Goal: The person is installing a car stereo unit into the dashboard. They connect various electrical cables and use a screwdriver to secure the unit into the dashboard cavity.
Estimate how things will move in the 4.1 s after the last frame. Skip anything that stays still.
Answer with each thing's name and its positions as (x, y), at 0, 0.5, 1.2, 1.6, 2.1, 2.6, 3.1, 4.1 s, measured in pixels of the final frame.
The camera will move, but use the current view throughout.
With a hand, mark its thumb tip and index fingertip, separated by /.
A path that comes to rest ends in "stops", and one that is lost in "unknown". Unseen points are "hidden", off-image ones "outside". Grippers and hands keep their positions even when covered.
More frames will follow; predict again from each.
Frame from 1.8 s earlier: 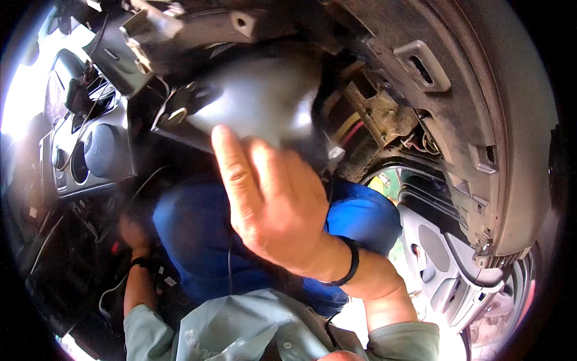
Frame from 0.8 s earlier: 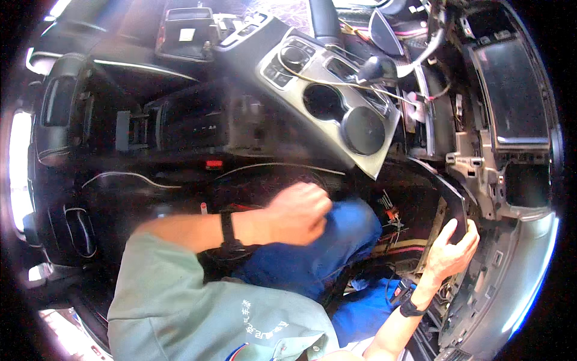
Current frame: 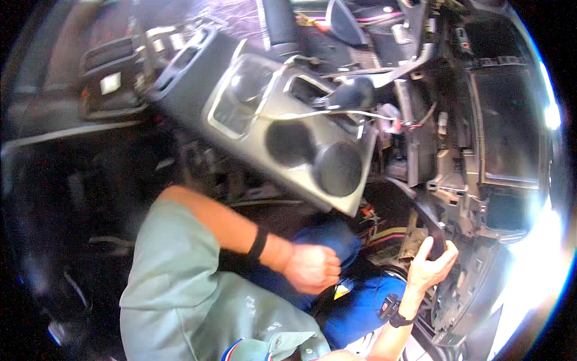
dark curved plastic trim panel: (424, 213) (434, 229) hidden hidden hidden hidden hidden (425, 241)
black cable connector with red wires: (393, 125) (393, 125) (405, 132) (409, 137) (409, 140) (408, 139) (408, 141) (387, 129)
left hand: (320, 288)/(322, 280) (314, 284)/(316, 279) (319, 288)/(319, 281) (320, 299)/(318, 291) (320, 297)/(317, 290) (320, 296)/(318, 289) (317, 292)/(317, 283) (310, 278)/(308, 272)
right hand: (432, 238)/(447, 240) (438, 237)/(455, 231) (408, 158)/(427, 140) (414, 167)/(430, 148) (412, 166)/(429, 151) (410, 162)/(428, 150) (407, 164)/(426, 151) (390, 148)/(402, 143)

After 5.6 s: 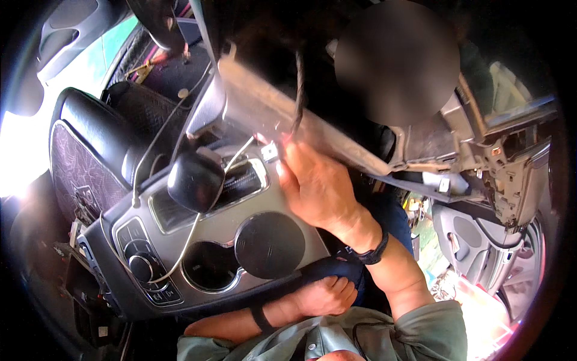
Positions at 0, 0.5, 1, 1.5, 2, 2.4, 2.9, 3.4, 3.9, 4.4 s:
black cable connector with red wires: (270, 152) (279, 138) (285, 137) (284, 138) (324, 146) stops
grey cable connector: (347, 61) (347, 61) (347, 61) (347, 61) (347, 61) (337, 52) (339, 52) (331, 47) (335, 44) hidden
left hand: (343, 296)/(337, 296) (345, 304)/(339, 299) (348, 304)/(341, 298) (346, 302)/(340, 296) (344, 297)/(339, 294) (344, 295)/(337, 293) (344, 295)/(338, 292) (344, 292)/(337, 291) (343, 288)/(334, 289) (345, 285)/(337, 287)
right hand: (283, 169)/(282, 148) (284, 164)/(280, 148) (285, 165)/(279, 144) (285, 164)/(281, 151) (313, 169)/(316, 157) (337, 62)/(345, 37) (344, 66)/(347, 42) (328, 51)/(332, 40) (318, 43)/(322, 44) (292, 35)/(297, 60)

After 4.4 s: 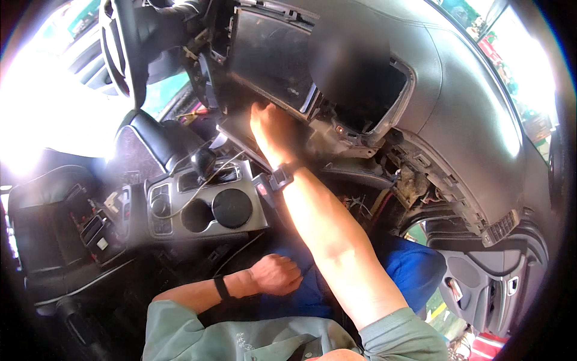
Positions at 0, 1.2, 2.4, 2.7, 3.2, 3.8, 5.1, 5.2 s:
black cable connector with red wires: (261, 151) (261, 151) (242, 152) hidden hidden hidden hidden hidden
left hand: (296, 278)/(288, 277) (262, 119)/(272, 111) (262, 125)/(271, 118) stops
right hand: (256, 104)/(264, 117) (318, 245)/(315, 241) (317, 250)/(312, 247) (317, 253)/(311, 247) (315, 252)/(309, 249) (312, 250)/(306, 246) (318, 245)/(313, 241) (316, 246)/(312, 242)

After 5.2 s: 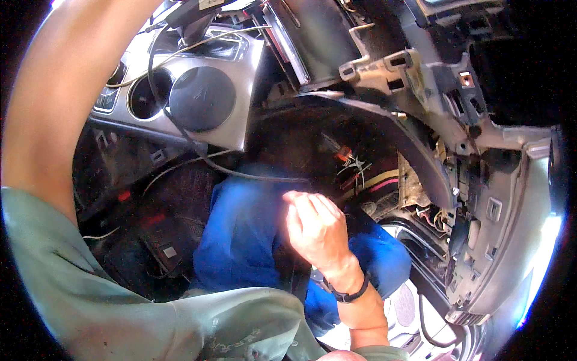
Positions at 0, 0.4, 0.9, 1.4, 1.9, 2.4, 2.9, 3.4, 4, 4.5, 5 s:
left hand: (319, 1)/(331, 4) outside outside outside outside outside outside outside outside outside outside
right hand: (294, 208)/(291, 200) (300, 184)/(299, 182) (295, 200)/(292, 193) (293, 188)/(293, 175) outside (354, 4)/(360, 16) (346, 2)/(373, 5) (354, 11)/(361, 11) (361, 18)/(366, 18) (332, 207)/(331, 198) (338, 213)/(339, 209)

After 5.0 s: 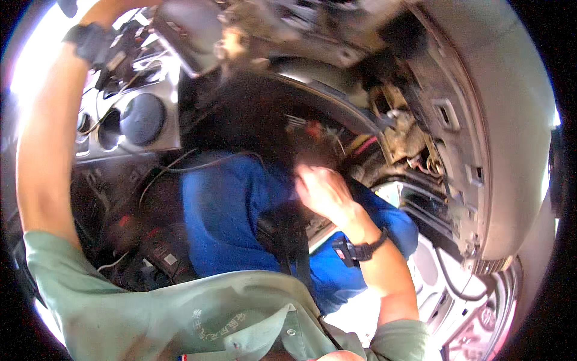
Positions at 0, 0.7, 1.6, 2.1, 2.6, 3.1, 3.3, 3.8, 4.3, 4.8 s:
left hand: outside outside (220, 275)/(207, 261) (176, 255)/(164, 245) (182, 177)/(179, 155) (176, 179)/(174, 161) (177, 178)/(175, 158) (176, 182)/(175, 156) (174, 184)/(178, 162) (197, 208)/(192, 181)
right hand: (302, 180)/(303, 176) (319, 211)/(320, 209) (313, 198)/(311, 191) (310, 190)/(310, 183) (309, 220)/(312, 219) (302, 233)/(303, 231) (306, 231)/(307, 229) (303, 213)/(301, 208) (287, 192)/(280, 176) (305, 155)/(307, 150)

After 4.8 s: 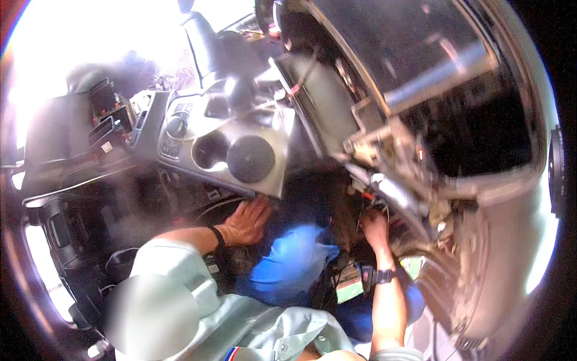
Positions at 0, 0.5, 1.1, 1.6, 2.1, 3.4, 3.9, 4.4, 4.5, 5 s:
grey cable connector: (352, 87) (352, 87) (352, 87) (352, 87) (352, 87) (368, 75) (370, 80) hidden hidden hidden
left hand: (260, 229)/(267, 207) (261, 221)/(267, 207) (249, 218)/(255, 209) (343, 88)/(347, 51) (341, 77)/(343, 60) (341, 53)/(346, 50) (337, 58)/(339, 53) (304, 42)/(304, 31) (299, 38)/(300, 28) (293, 50)/(300, 43)
right hand: (364, 218)/(366, 214) (394, 233)/(392, 230) (416, 267)/(419, 260) (402, 274)/(405, 269) (408, 262)/(411, 259) (409, 260)/(413, 255) (405, 259)/(407, 258) (338, 231)/(344, 227) (339, 219)/(346, 213) (371, 201)/(373, 204)

